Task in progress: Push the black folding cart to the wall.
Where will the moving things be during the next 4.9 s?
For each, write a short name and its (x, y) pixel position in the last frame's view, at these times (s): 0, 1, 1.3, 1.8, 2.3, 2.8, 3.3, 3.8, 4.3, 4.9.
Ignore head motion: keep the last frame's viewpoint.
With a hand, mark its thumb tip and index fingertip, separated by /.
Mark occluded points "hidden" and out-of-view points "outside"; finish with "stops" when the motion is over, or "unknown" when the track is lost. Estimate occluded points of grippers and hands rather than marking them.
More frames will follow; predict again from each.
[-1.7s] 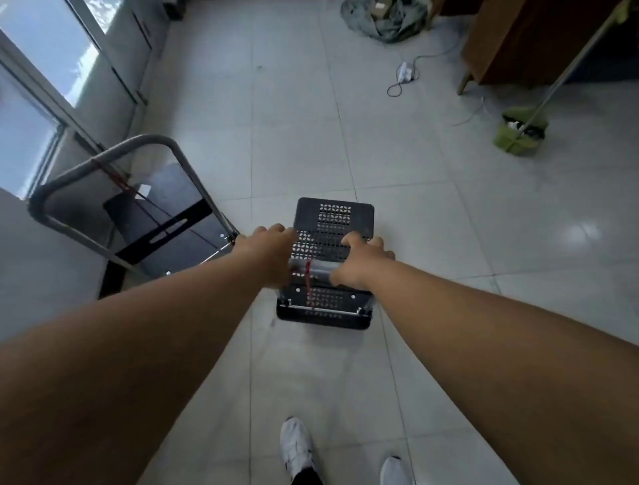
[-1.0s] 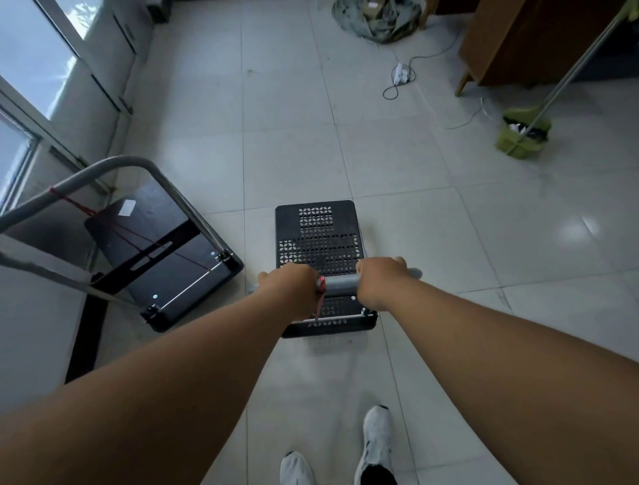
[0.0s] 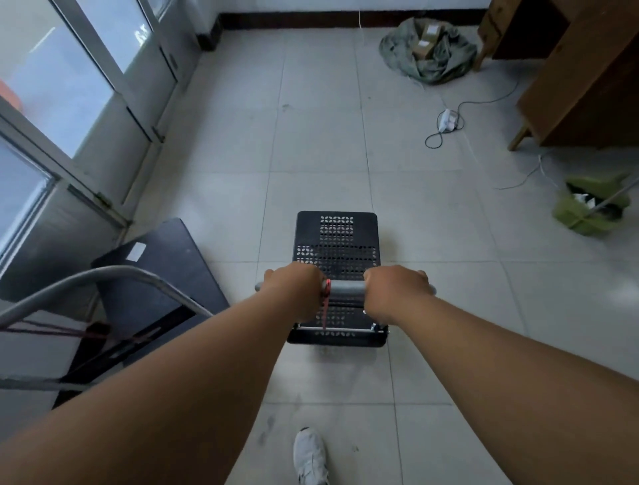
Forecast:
black cart with perforated deck: (336, 277) (334, 128) (328, 97) (327, 48) (325, 9) outside outside outside stops
left hand: (307, 296)/(310, 296) (312, 120)/(315, 121) (311, 85)/(312, 82) (311, 32)/(313, 32) outside outside outside outside stops
right hand: (380, 299)/(371, 293) (361, 114)/(356, 116) (355, 78)/(350, 77) (348, 27)/(343, 29) outside outside outside outside stops

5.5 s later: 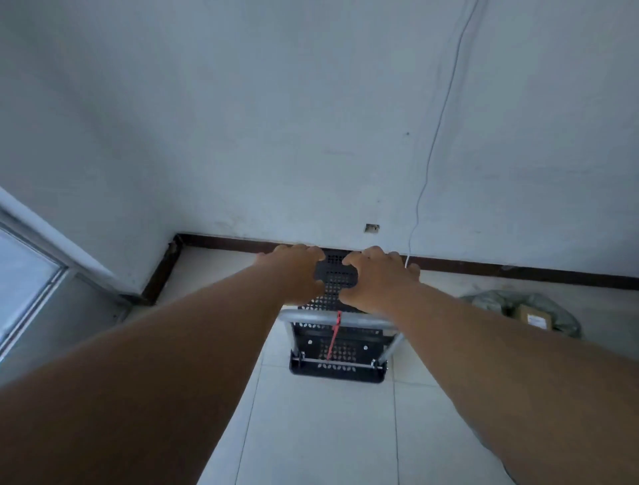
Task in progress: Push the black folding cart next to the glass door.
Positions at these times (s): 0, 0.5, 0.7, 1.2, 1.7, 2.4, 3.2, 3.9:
left hand: (321, 283)/(323, 252) (116, 171)/(115, 143) outside unknown
right hand: (342, 295)/(343, 261) (205, 184)/(218, 139) (120, 226)/(132, 175) unknown

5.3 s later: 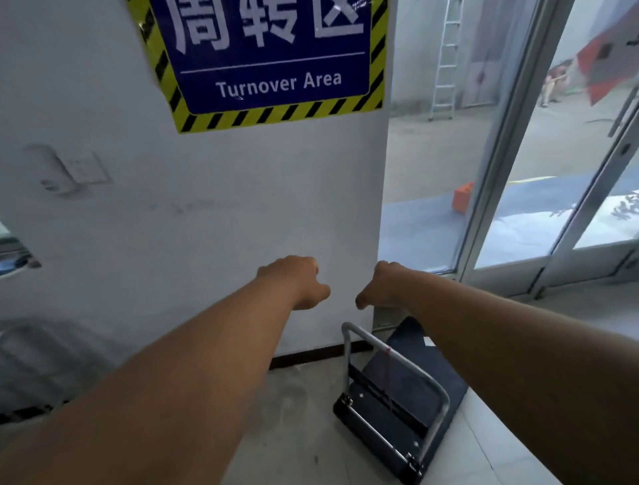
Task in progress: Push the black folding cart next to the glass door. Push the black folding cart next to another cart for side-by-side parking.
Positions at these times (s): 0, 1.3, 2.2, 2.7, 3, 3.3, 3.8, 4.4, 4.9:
black solid-deck cart with white sticker: (401, 395) (406, 390) (428, 399) (452, 419) (469, 431) (485, 434) (515, 427) (569, 412) (623, 401)
left hand: (327, 286)/(315, 267) (370, 341)/(385, 326) (389, 340)/(393, 343) (410, 344)/(416, 349) (438, 353)/(440, 354) (460, 353)/(465, 357) (508, 345)/(511, 351) (582, 323)/(586, 327) outside
right hand: (353, 305)/(373, 278) (387, 354)/(418, 355) (417, 372)/(422, 378) (433, 379)/(437, 386) (456, 389)/(463, 398) (481, 393)/(493, 406) (544, 387)/(547, 394) (626, 363)/(626, 364) outside

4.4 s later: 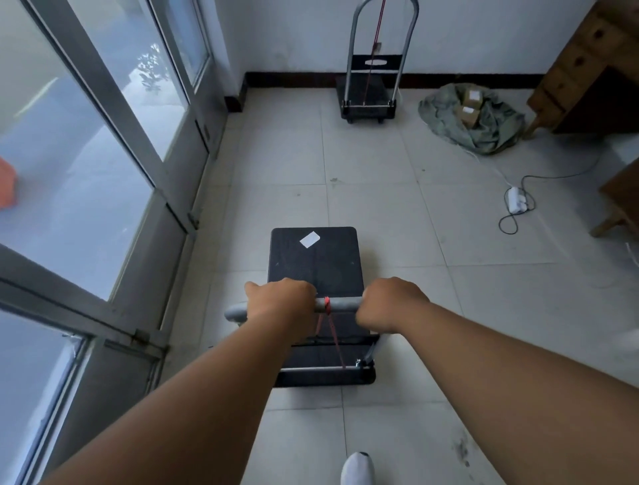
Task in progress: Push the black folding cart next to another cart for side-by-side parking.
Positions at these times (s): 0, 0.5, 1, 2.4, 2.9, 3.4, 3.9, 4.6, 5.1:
black solid-deck cart with white sticker: (318, 303) (316, 237) (312, 184) (306, 90) (308, 69) (309, 67) (309, 67) (316, 70) (316, 70)
left hand: (292, 309)/(301, 310) (294, 197)/(301, 196) (293, 122)/(297, 121) (292, 20)/(294, 18) (296, 3)/(297, 1) outside outside outside outside
right hand: (372, 317)/(372, 316) (354, 201)/(352, 204) (338, 127)/(337, 128) (321, 17)/(320, 19) outside outside outside outside outside

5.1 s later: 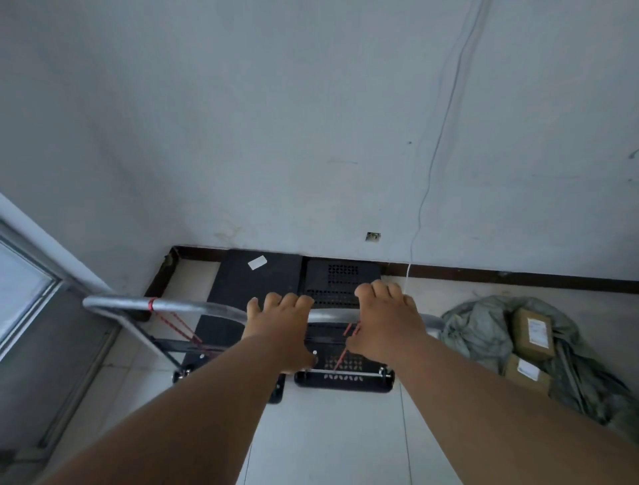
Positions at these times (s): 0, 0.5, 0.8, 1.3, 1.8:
left hand: (318, 355)/(312, 293) (324, 342)/(340, 311) (316, 352)/(337, 315) (312, 367)/(333, 323) (313, 354)/(332, 323)
right hand: (350, 338)/(356, 296) (387, 333)/(388, 312) (383, 332)/(386, 318) (382, 343)/(385, 326) (379, 342)/(383, 325)

